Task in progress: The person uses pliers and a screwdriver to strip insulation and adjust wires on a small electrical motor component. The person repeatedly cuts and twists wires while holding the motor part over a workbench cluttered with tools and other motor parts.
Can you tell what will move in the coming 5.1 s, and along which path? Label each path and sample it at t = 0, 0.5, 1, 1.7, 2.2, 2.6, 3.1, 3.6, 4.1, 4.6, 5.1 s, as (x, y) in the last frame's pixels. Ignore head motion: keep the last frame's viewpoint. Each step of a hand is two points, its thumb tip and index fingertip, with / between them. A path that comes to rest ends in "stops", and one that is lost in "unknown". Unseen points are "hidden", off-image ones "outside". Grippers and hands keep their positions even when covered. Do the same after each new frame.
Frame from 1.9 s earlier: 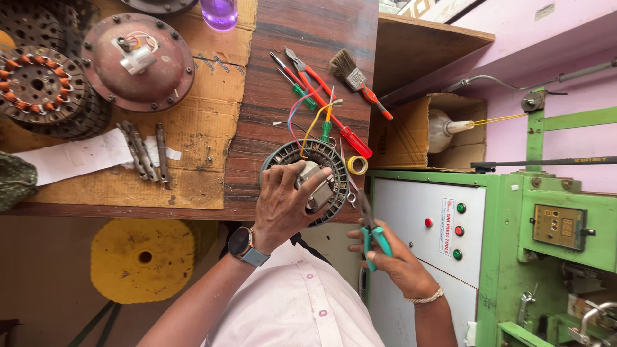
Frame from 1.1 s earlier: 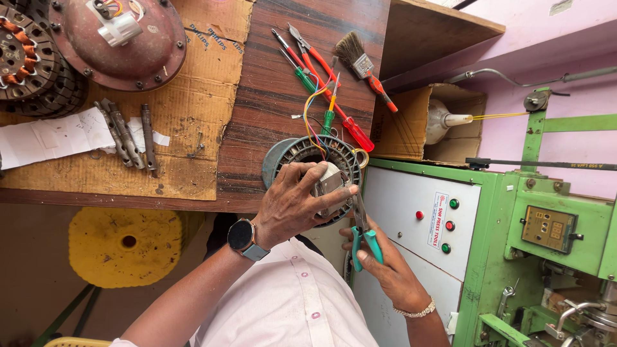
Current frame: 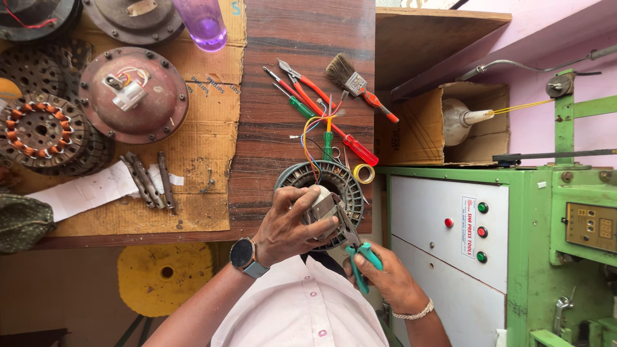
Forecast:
teal-handled long-nose pliers: (356, 247) (376, 241) (355, 241) (353, 237) (349, 239) (351, 239) (382, 224) (362, 240) (329, 223) (321, 219) (322, 224)
small motor stator with coloured wires: (322, 212) (310, 206) (316, 206) (315, 208) (311, 207) (310, 206) (303, 205) (278, 209) (283, 210) (287, 217) (286, 215)
left hand: (329, 237)/(334, 222) (326, 224)/(309, 200) (329, 224)/(316, 199) (331, 229)/(313, 212) (330, 231)/(300, 206) (327, 226)/(303, 208) (321, 223)/(294, 203) (303, 226)/(268, 219) (305, 231)/(279, 217) (304, 238)/(285, 229) (304, 233)/(288, 221)
right hand: (355, 256)/(345, 253) (379, 262)/(370, 229) (356, 261)/(358, 222) (348, 248)/(344, 250) (361, 246)/(338, 241) (361, 260)/(341, 228) (375, 243)/(380, 202) (358, 261)/(353, 214) (346, 238)/(335, 208) (336, 238)/(328, 207) (342, 242)/(326, 203)

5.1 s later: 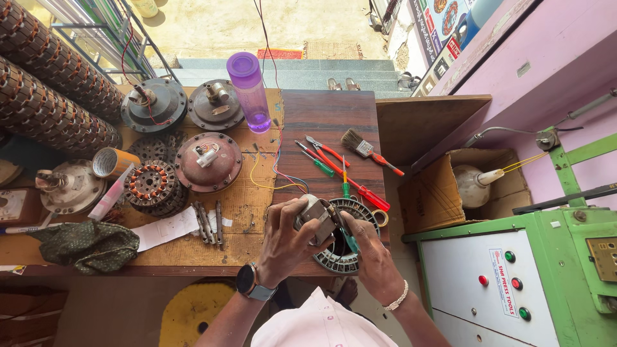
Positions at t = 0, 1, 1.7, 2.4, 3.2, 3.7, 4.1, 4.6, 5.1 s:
teal-handled long-nose pliers: (345, 232) (352, 255) (378, 252) (387, 216) (350, 223) (412, 222) (366, 210) (372, 253) (364, 255)
small motor stator with coloured wires: (316, 221) (324, 233) (301, 222) (375, 237) (335, 248) (301, 234) (302, 234) (327, 222) (328, 223)
round ribbed motor housing: (344, 236) (344, 236) (344, 236) (344, 236) (344, 236) (351, 234) (294, 221) (305, 218) (305, 218)
left hand: (331, 239)/(318, 221) (345, 258)/(320, 239) (329, 244)/(279, 206) (361, 275)/(356, 216) (334, 287)/(335, 220) (323, 251)/(292, 217) (325, 253)/(287, 208) (341, 240)/(323, 200) (341, 242)/(326, 201)
right hand: (364, 252)/(346, 211) (348, 268)/(342, 269) (370, 268)/(357, 237) (401, 211)/(368, 218) (356, 216)/(345, 203) (422, 226)/(410, 217) (366, 212)/(357, 207) (369, 273)/(368, 236) (361, 274)/(362, 240)

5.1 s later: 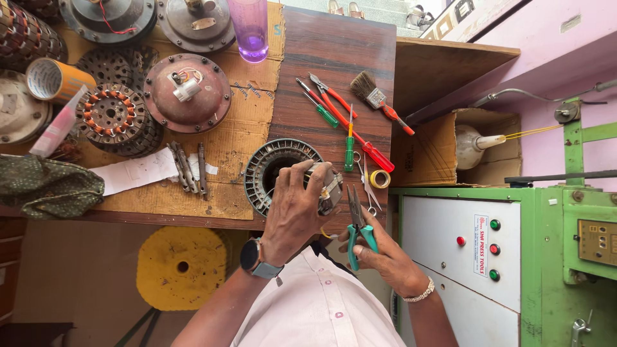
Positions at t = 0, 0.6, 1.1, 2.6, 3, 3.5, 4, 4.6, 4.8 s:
teal-handled long-nose pliers: (359, 226) (356, 225) (363, 228) (347, 223) (338, 222) stops
small motor stator with coloured wires: (325, 189) (320, 196) (320, 193) (314, 192) (311, 194) (307, 190) stops
left hand: (337, 211)/(327, 164) (336, 215)/(318, 174) (333, 212)/(327, 182) (327, 215)/(322, 183) (323, 218)/(319, 186) (317, 215)/(312, 184) (323, 211)/(308, 178) (323, 215)/(312, 183) (324, 216)/(309, 185)
right hand: (355, 247)/(358, 207) (357, 246)/(351, 213) (364, 248)/(356, 220) (340, 227)/(349, 217) (341, 231)/(327, 213) (344, 242)/(328, 223) (344, 249)/(330, 223) (348, 240)/(331, 213) (349, 234)/(331, 218)

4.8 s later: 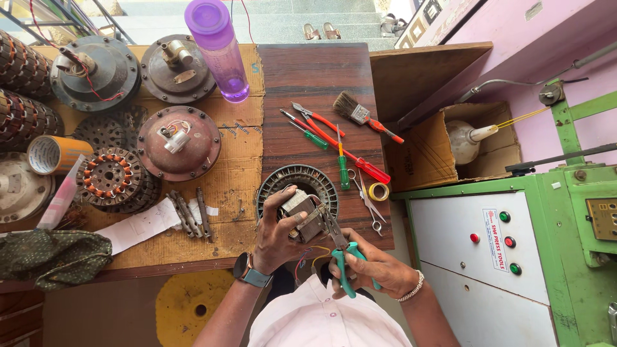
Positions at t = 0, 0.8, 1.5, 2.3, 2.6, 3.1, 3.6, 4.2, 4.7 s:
teal-handled long-nose pliers: (342, 248) (355, 268) (381, 237) (348, 236) (346, 242) (361, 272) (362, 263) (344, 263) (351, 292)
small motor stator with coloured wires: (303, 216) (305, 233) (297, 210) (307, 229) (307, 238) (323, 260) (299, 229) (301, 240) (320, 248)
left hand: (326, 240)/(304, 214) (326, 272)/(297, 219) (326, 231)/(292, 199) (329, 249)/(315, 224) (333, 261)/(317, 237) (344, 296)/(330, 266) (328, 266)/(277, 210) (325, 284)/(267, 219) (308, 319)/(275, 206)
right hand: (350, 256)/(333, 241) (372, 294)/(340, 276) (376, 258)/(371, 218) (354, 252)/(343, 216) (331, 252)/(334, 230) (364, 289)/(340, 280) (360, 285)/(343, 243) (341, 288)/(324, 258) (372, 317)/(356, 321)

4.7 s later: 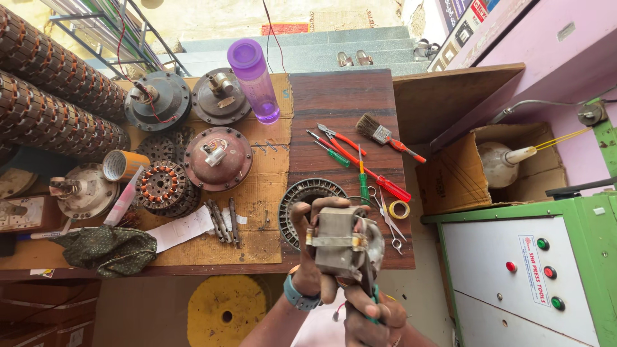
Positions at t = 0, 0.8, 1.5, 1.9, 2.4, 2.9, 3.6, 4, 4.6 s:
teal-handled long-nose pliers: (370, 289) (392, 258) (384, 280) (380, 282) (374, 273) (379, 270) (376, 280) (360, 262) (375, 291)
small motor stator with coloured wires: (342, 241) (311, 215) (340, 226) (346, 222) (347, 223) (354, 228) (344, 234) (328, 229) (330, 243)
left hand: (329, 301)/(306, 202) (263, 224)/(286, 175) (365, 262)/(327, 212) (367, 260)/(355, 217) (365, 249)/(370, 204) (371, 264)/(377, 219) (365, 260)/(347, 212) (355, 256)/(331, 206) (357, 273)/(311, 217)
right hand: (389, 314)/(373, 315) (386, 270)/(376, 226) (377, 292)/(369, 259) (372, 294)/(366, 259) (368, 283)/(367, 254) (373, 280)/(365, 275) (370, 293)/(362, 287) (351, 270)/(356, 257) (395, 298)/(358, 287)

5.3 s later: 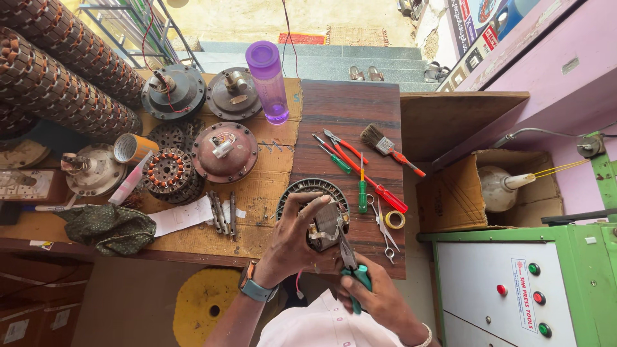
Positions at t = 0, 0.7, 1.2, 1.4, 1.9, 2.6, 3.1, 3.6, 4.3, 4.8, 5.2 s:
teal-handled long-nose pliers: (352, 267) (358, 260) (359, 268) (358, 262) (369, 232) (344, 277) (352, 272) (346, 283) (347, 273) (365, 280) (368, 248)
small motor stator with coloured wires: (326, 225) (314, 218) (258, 210) (272, 214) (303, 227) (306, 218) (314, 228) (313, 228) (315, 226) (315, 234) (318, 229)
left hand: (339, 253)/(325, 198) (331, 245)/(308, 192) (222, 212)/(248, 176) (221, 222)/(274, 184) (260, 241)/(286, 189) (269, 218)/(288, 206) (287, 241)/(293, 226) (286, 243)/(296, 228) (291, 243)/(300, 227) (307, 273)/(307, 247) (323, 255)/(316, 235)
right hand: (343, 275)/(336, 269) (350, 272)/(350, 262) (362, 282)/(340, 256) (352, 276)/(340, 250) (357, 242)/(341, 216) (349, 302)/(330, 268) (351, 292)/(351, 252) (349, 309)/(340, 282) (347, 288)/(330, 272) (354, 287)/(353, 271) (367, 251)/(359, 219)

